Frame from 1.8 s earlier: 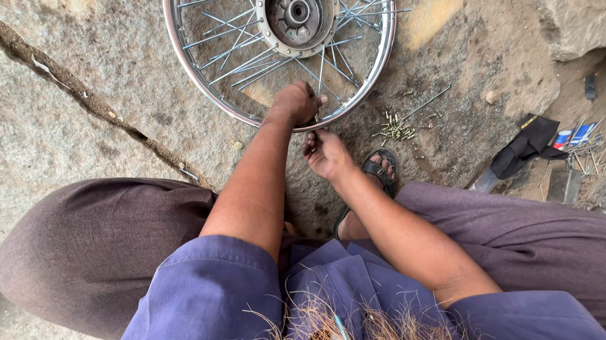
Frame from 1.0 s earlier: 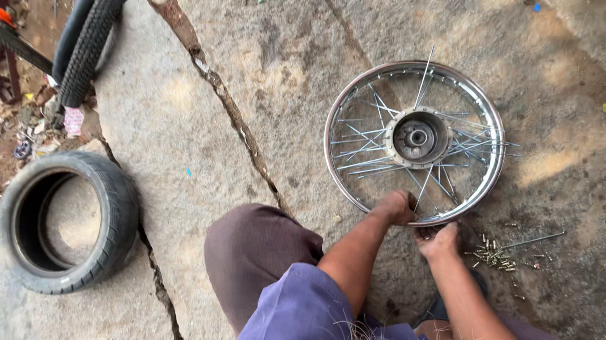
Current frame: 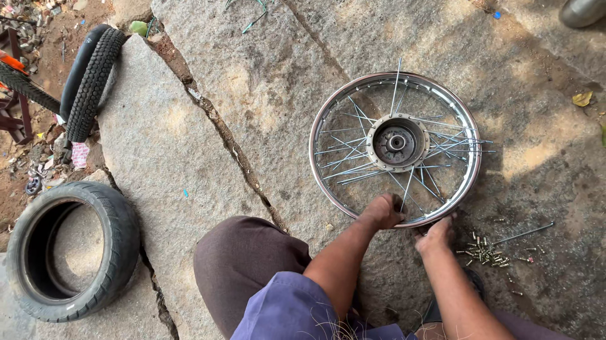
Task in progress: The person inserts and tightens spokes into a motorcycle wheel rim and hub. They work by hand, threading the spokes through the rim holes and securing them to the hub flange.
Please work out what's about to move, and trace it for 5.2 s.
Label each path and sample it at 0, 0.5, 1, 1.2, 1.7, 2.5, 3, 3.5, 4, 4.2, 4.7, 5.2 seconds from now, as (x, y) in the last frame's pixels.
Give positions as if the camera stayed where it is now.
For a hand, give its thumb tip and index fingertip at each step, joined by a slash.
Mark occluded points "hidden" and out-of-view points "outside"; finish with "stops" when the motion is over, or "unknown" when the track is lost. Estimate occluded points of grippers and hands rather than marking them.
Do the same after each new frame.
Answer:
chrome spoked motorcycle wheel with hub: (396, 148) (397, 150) (394, 153) (396, 152) (397, 148) (399, 149) (395, 149) (392, 150) (374, 145) (371, 142) (362, 137) (370, 134)
left hand: (406, 220)/(404, 217) (403, 223)/(399, 218) (406, 221)/(402, 215) (404, 219)/(399, 214) (403, 221)/(402, 214) (421, 222)/(421, 205) (418, 222)/(422, 209) (417, 225)/(414, 215) (386, 220)/(385, 217) (374, 210)/(373, 209) (388, 165)/(385, 168) (397, 169)/(386, 175)
right hand: (453, 215)/(438, 213) (468, 211)/(453, 216) (465, 209)/(450, 218) (465, 209)/(450, 217) (464, 207)/(452, 216) (456, 211)/(445, 213) (464, 208)/(449, 209) (457, 189)/(452, 196) (427, 191)/(420, 197) (421, 190)/(409, 194) (426, 188)/(412, 193) (447, 172)/(465, 166)

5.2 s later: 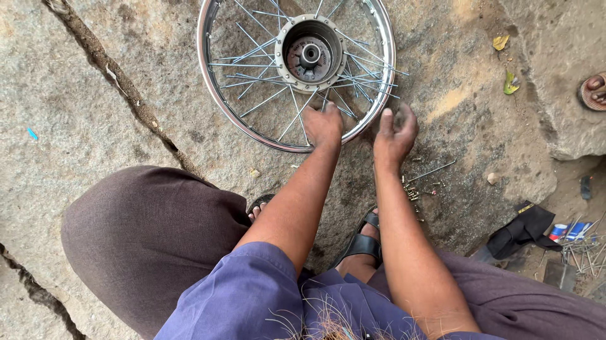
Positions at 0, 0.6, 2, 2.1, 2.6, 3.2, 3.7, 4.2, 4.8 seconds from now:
chrome spoked motorcycle wheel with hub: (301, 56) (305, 62) (299, 57) (297, 57) (299, 56) (309, 53) (308, 54) (302, 52) (278, 25)
single loose steel spoke: (431, 172) (431, 172) (431, 172) (431, 172) (431, 172) (431, 172) (431, 172) (431, 172) (412, 160)
left hand: (331, 103)/(317, 109) (335, 102)/(331, 97) (349, 117)/(337, 113) (347, 120)/(337, 114) (347, 112)/(338, 117) (358, 121)/(357, 112) (355, 117)/(358, 112) (353, 118)/(348, 116) (336, 105)/(334, 103)
right hand: (385, 110)/(402, 104) (350, 127)/(350, 139) (390, 160)/(393, 159) (378, 145)/(380, 142) (363, 132)/(364, 124) (366, 122)/(362, 124) (366, 127)/(361, 129) (368, 127)/(364, 128) (396, 162)/(404, 166)

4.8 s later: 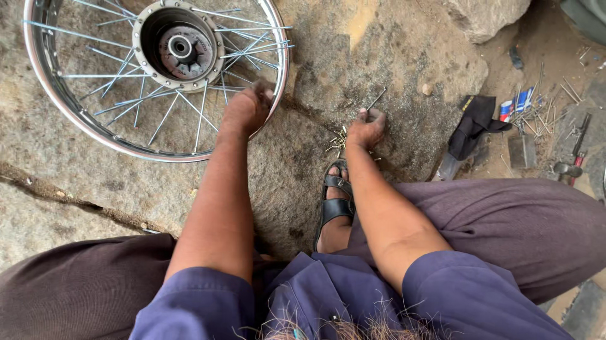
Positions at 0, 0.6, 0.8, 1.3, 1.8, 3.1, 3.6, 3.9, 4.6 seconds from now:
chrome spoked motorcycle wheel with hub: (167, 45) (188, 63) (199, 70) (196, 58) (200, 59) (198, 72) (203, 77) stops
single loose steel spoke: (370, 106) (383, 119) (370, 123) stops
left hand: (268, 91)/(267, 89) (272, 84)/(259, 69) (283, 84)/(275, 82) (269, 110)/(258, 108) (269, 107)/(260, 112) (269, 131)/(256, 126) (268, 125)/(255, 123) (269, 127)/(255, 125) (272, 130)/(254, 125)
right hand: (362, 112)/(371, 111) (353, 104)/(358, 103) (344, 102)/(348, 100) (278, 134)/(276, 133) (283, 132)/(281, 129) (251, 117)/(304, 75) (248, 118)/(304, 79) stops

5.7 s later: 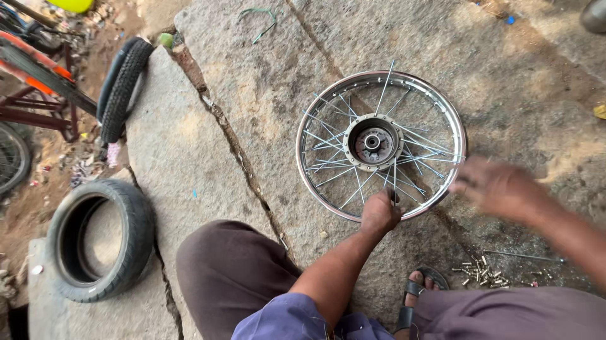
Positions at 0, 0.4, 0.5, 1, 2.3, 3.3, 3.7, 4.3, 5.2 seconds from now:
chrome spoked motorcycle wheel with hub: (379, 145) (366, 152) (359, 151) (357, 149) (345, 161) (349, 161) (350, 158) (344, 159) (347, 163)
single loose steel spoke: (526, 256) (526, 256) (526, 256) (498, 257) (466, 232) stops
left hand: (398, 211)/(392, 203) (381, 220)/(377, 212) (379, 220)/(375, 212) (379, 216)/(376, 207) (361, 211)/(345, 197) (366, 207)/(343, 195) (376, 196)/(358, 182) (378, 184)/(369, 172) (392, 170)/(377, 175)
right hand: (446, 189)/(447, 166) (426, 232)/(433, 219) (434, 234)/(440, 224) (495, 253)/(499, 249) (458, 260)/(460, 261) (431, 218)/(439, 217) (411, 216)/(404, 214) (412, 219)/(395, 217) (398, 221)/(394, 218)

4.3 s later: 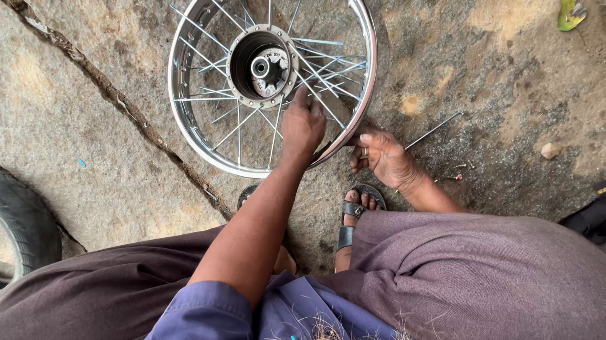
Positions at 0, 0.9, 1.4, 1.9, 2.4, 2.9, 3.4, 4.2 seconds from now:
chrome spoked motorcycle wheel with hub: (269, 71) (276, 74) (268, 72) (274, 75) (264, 79) (261, 74) (262, 70) (243, 75)
left hand: (322, 95)/(309, 78) (337, 70)/(322, 78) (335, 119)/(312, 86) (331, 86)/(325, 82) (329, 120)/(317, 107) (320, 120)/(311, 117) (305, 96)/(309, 103) (308, 83)/(312, 85)
right hand: (368, 136)/(348, 135) (351, 142)/(347, 136) (353, 137)/(344, 128) (358, 120)/(349, 121) (360, 132)/(360, 123) (356, 141)/(354, 139) (352, 144)/(349, 143) (442, 130)/(441, 126)

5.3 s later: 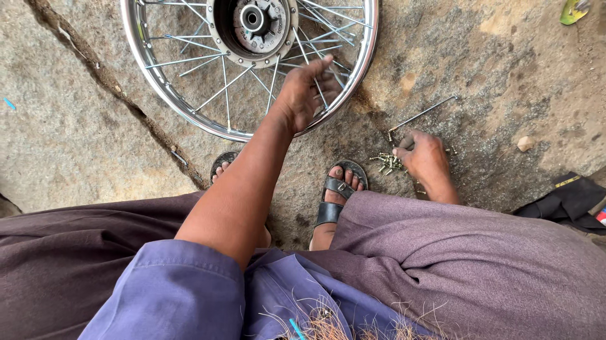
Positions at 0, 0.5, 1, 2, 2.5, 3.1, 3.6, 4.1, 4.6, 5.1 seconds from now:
chrome spoked motorcycle wheel with hub: (250, 21) (255, 23) (258, 21) (261, 19) (262, 19) (263, 17) (265, 15) (255, 16) (255, 22) (266, 27)
left hand: (329, 54)/(333, 71) (322, 83)/(330, 66) (313, 84)/(320, 69) (334, 67)/(337, 73) (340, 68)/(337, 77) (351, 75)/(347, 69) (352, 72)/(347, 76) (350, 71)/(344, 68) (351, 73)/(344, 69) (357, 70)/(328, 64)
right hand: (396, 153)/(404, 152) (384, 139)/(379, 131) (367, 113)/(369, 104) (366, 81)/(373, 71) (371, 79)/(372, 69) (374, 80)/(373, 70) (377, 81)/(373, 70) (374, 91)/(373, 73) (385, 156)/(393, 140) (383, 143)/(385, 135)

